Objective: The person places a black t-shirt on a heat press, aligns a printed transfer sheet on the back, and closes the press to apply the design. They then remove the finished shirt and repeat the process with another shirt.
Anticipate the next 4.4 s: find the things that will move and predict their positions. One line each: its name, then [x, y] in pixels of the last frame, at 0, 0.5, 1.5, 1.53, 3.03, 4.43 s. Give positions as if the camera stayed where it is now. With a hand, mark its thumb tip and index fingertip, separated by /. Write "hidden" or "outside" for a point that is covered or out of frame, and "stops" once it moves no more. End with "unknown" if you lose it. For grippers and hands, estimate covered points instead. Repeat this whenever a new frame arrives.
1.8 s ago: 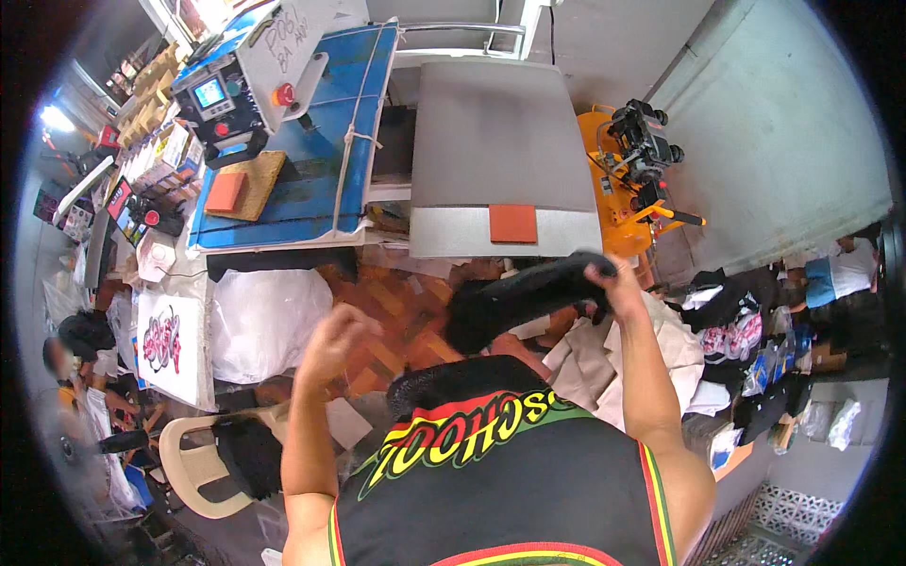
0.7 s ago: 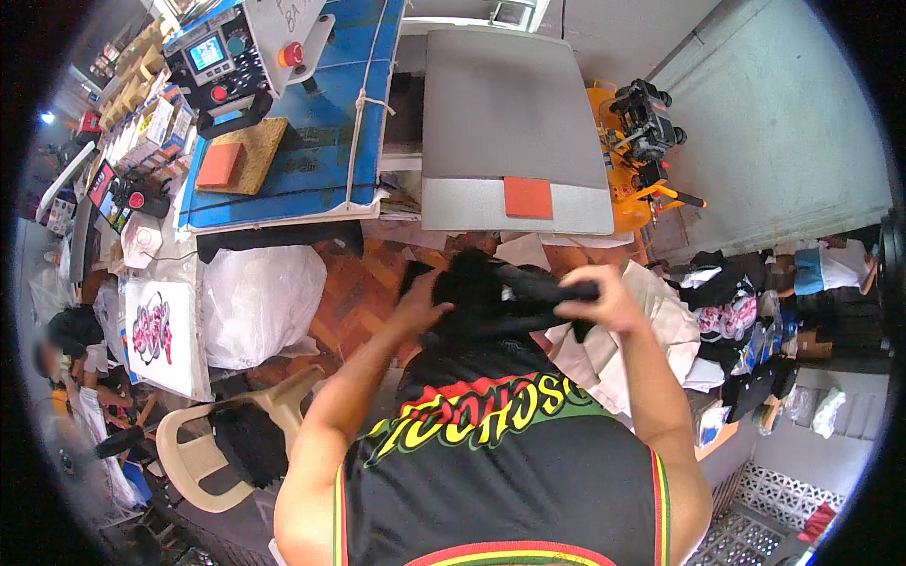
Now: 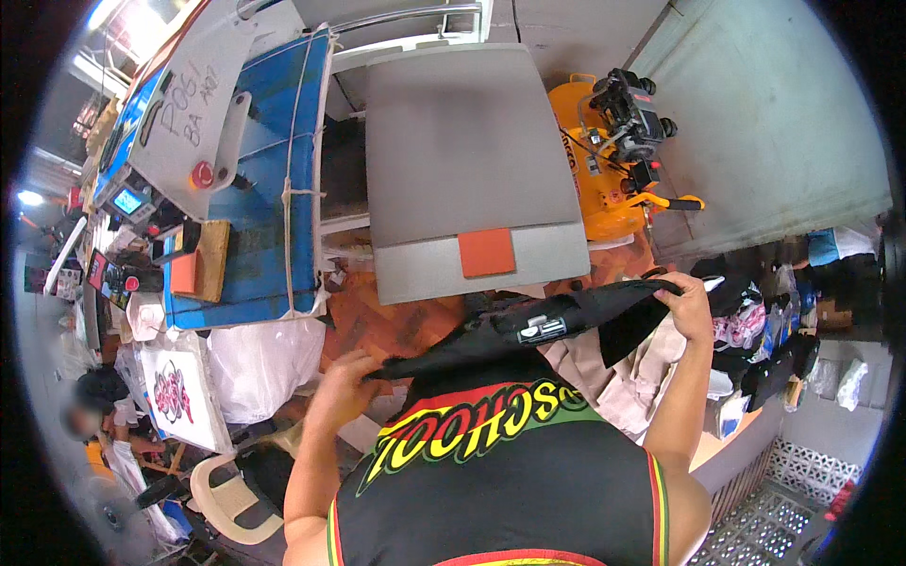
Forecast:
black t-shirt: [524, 333] [470, 147] [470, 169] [470, 170] [495, 157] [495, 157]
blue and white heat press head: [241, 177] [241, 177] [241, 177] [241, 177] [241, 177] [458, 117]
small chest logo transfer film: hidden [564, 109] [478, 69] [477, 69] [432, 239] [202, 326]
left hand: [388, 386]/[383, 374] [267, 62]/[262, 60] [413, 69]/[398, 62] [403, 72]/[389, 66] [372, 256]/[315, 207] [193, 324]/[209, 316]
right hand: [656, 297]/[654, 287] [619, 32]/[619, 32] [485, 87]/[475, 82] [483, 87]/[473, 82] [478, 204]/[465, 191] [568, 98]/[622, 93]

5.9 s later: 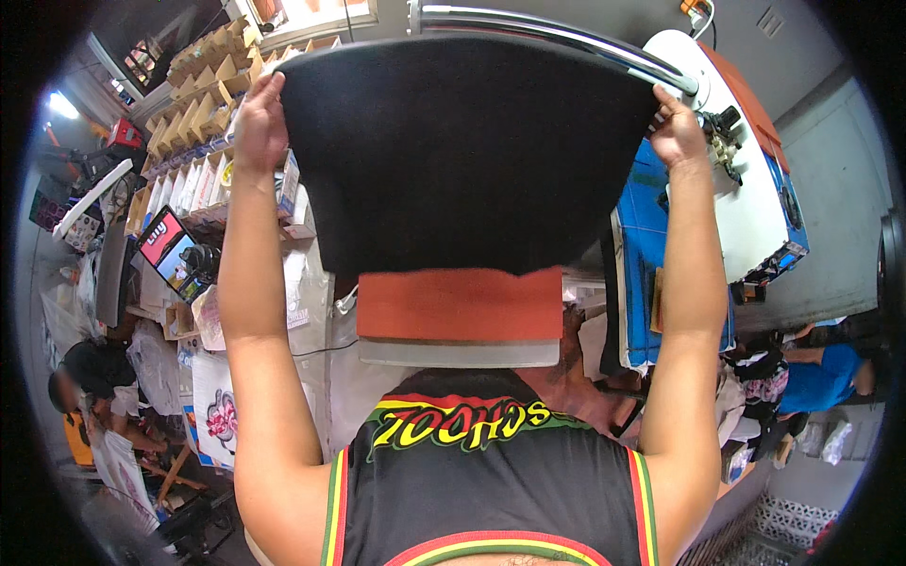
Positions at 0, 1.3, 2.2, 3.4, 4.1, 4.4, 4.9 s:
black t-shirt: [460, 156] [458, 269] [458, 269] [458, 269] [458, 269] [458, 269] [448, 273]
small neck label transfer film: [476, 129] [476, 129] [452, 213] [535, 191] hidden hidden hidden
left hand: [274, 79]/[281, 72] [440, 231]/[444, 208] [450, 237]/[448, 222] [449, 234]/[444, 211] [360, 409]/[362, 408] [366, 404]/[349, 408] [349, 333]/[343, 328]
right hand: [659, 86]/[651, 88] [492, 234]/[490, 226] [457, 218]/[443, 205] [543, 181]/[544, 173] [456, 228]/[478, 191] [462, 225]/[485, 188] [395, 202]/[419, 197]

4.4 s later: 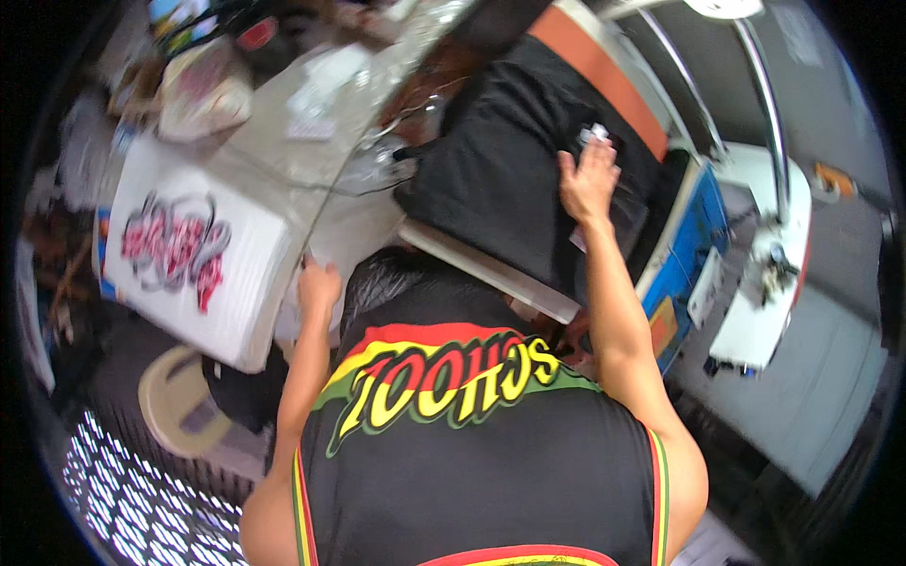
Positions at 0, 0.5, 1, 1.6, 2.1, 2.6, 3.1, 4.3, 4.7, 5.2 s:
black t-shirt: [524, 163] [521, 180] [577, 260] [536, 383] [484, 283] [509, 279] [531, 169] [549, 151] [545, 155] [540, 155]
left hand: [331, 263]/[305, 257] [370, 179]/[360, 168] [608, 233]/[650, 255] [570, 377]/[586, 378] [387, 252]/[403, 246] [365, 174]/[379, 162] outside [473, 64]/[455, 62] [457, 147]/[444, 137] [457, 114]/[445, 104]
right hand: [570, 149]/[607, 134] [535, 82]/[548, 90] [605, 414]/[625, 431] [558, 453]/[564, 445] [579, 356]/[584, 344] [639, 356]/[641, 351] [677, 179]/[676, 181] [627, 192]/[647, 189] [590, 209]/[620, 200] [590, 209]/[619, 200]

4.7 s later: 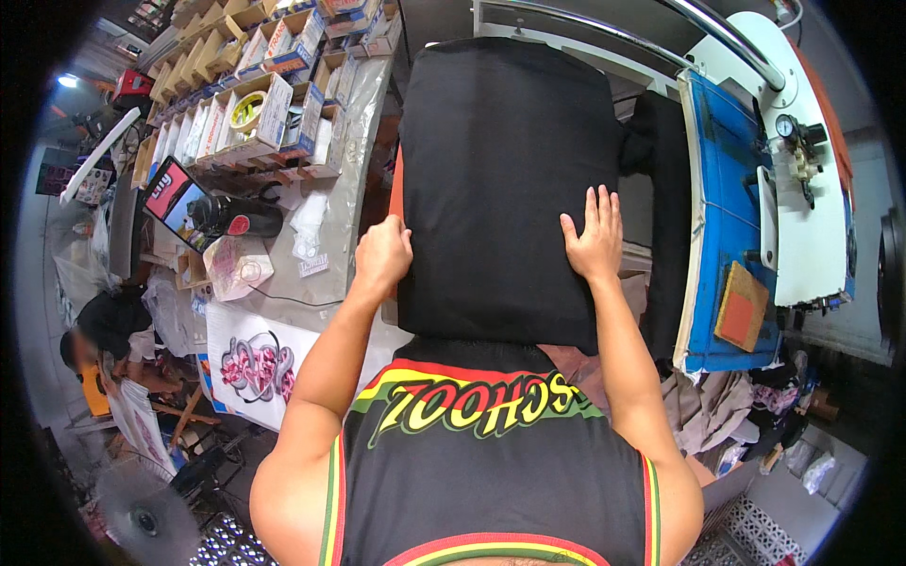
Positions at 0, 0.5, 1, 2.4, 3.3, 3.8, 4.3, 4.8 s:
black t-shirt: [503, 191] [494, 203] [484, 234] [501, 175] [511, 165] [506, 177] [494, 181] [506, 178]
left hand: [409, 234]/[397, 231] [385, 212]/[378, 209] [369, 275]/[372, 278] [376, 108]/[369, 109] [446, 74]/[444, 67] [387, 82]/[392, 88] [392, 78]/[390, 82] [390, 152]/[392, 154]
right hand: [566, 217]/[593, 189] [567, 216]/[594, 189] [617, 298]/[608, 295] [624, 114]/[630, 115] [592, 103]/[607, 101] [620, 125]/[617, 125] [632, 126]/[638, 127] [618, 202]/[607, 209]

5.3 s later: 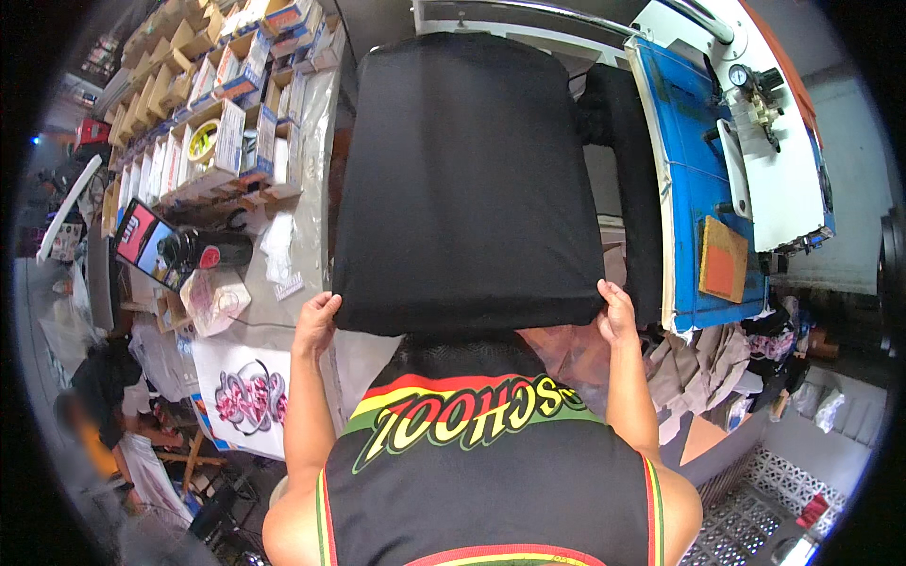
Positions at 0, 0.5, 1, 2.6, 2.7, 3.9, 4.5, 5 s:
black t-shirt: [467, 184] [467, 215] [451, 208] [468, 184] stops
large printed transfer sheet: [248, 396] [248, 396] [248, 396] [310, 247] [360, 224] [464, 189] [470, 181] [470, 178]
left hand: [339, 293]/[343, 296] [326, 297]/[335, 287] [331, 298]/[337, 291] [412, 330]/[405, 304] [455, 314]/[450, 288] [429, 255]/[428, 223] [429, 245]/[429, 213] [402, 247]/[398, 215]
right hand: [602, 283]/[596, 282] [606, 286]/[599, 283] [585, 276]/[578, 270] [475, 215]/[459, 202] [475, 217]/[463, 204] [538, 266]/[554, 233] [537, 258]/[554, 228] [540, 258]/[555, 229]

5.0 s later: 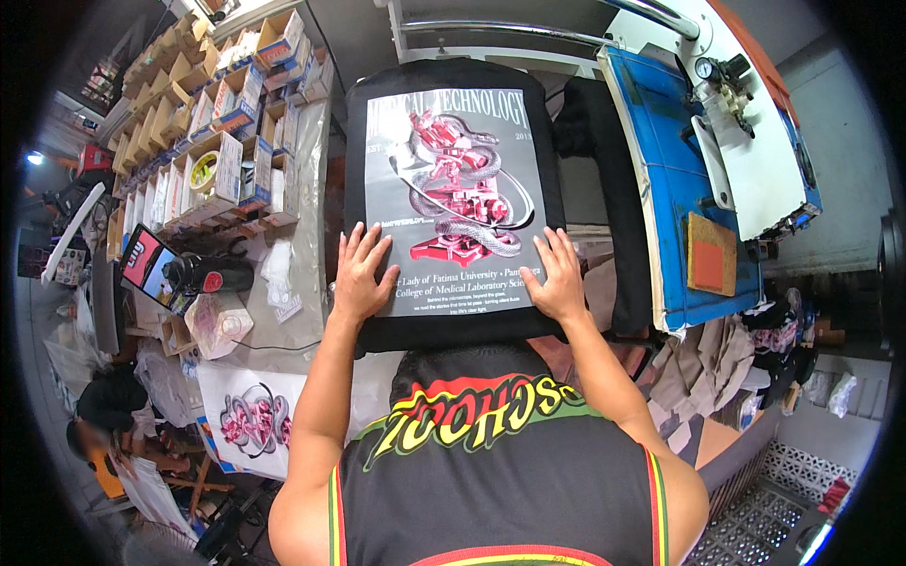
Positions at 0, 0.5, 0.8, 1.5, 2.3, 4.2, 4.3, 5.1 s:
black t-shirt: [453, 205] [453, 205] [453, 205] [448, 201] [448, 204] [460, 211] [452, 217] [460, 222]
left hand: [393, 269]/[387, 239] [393, 268]/[388, 238] [392, 267]/[388, 239] [336, 160]/[351, 178] [299, 155]/[309, 148] [355, 253]/[362, 250] [350, 276]/[358, 280] [317, 295]/[323, 286]
right hand: [526, 270]/[539, 240] [527, 269]/[539, 240] [526, 271]/[539, 240] [549, 154]/[541, 165] [583, 127]/[581, 124] [582, 243]/[565, 249] [580, 253]/[568, 257] [598, 270]/[594, 268]

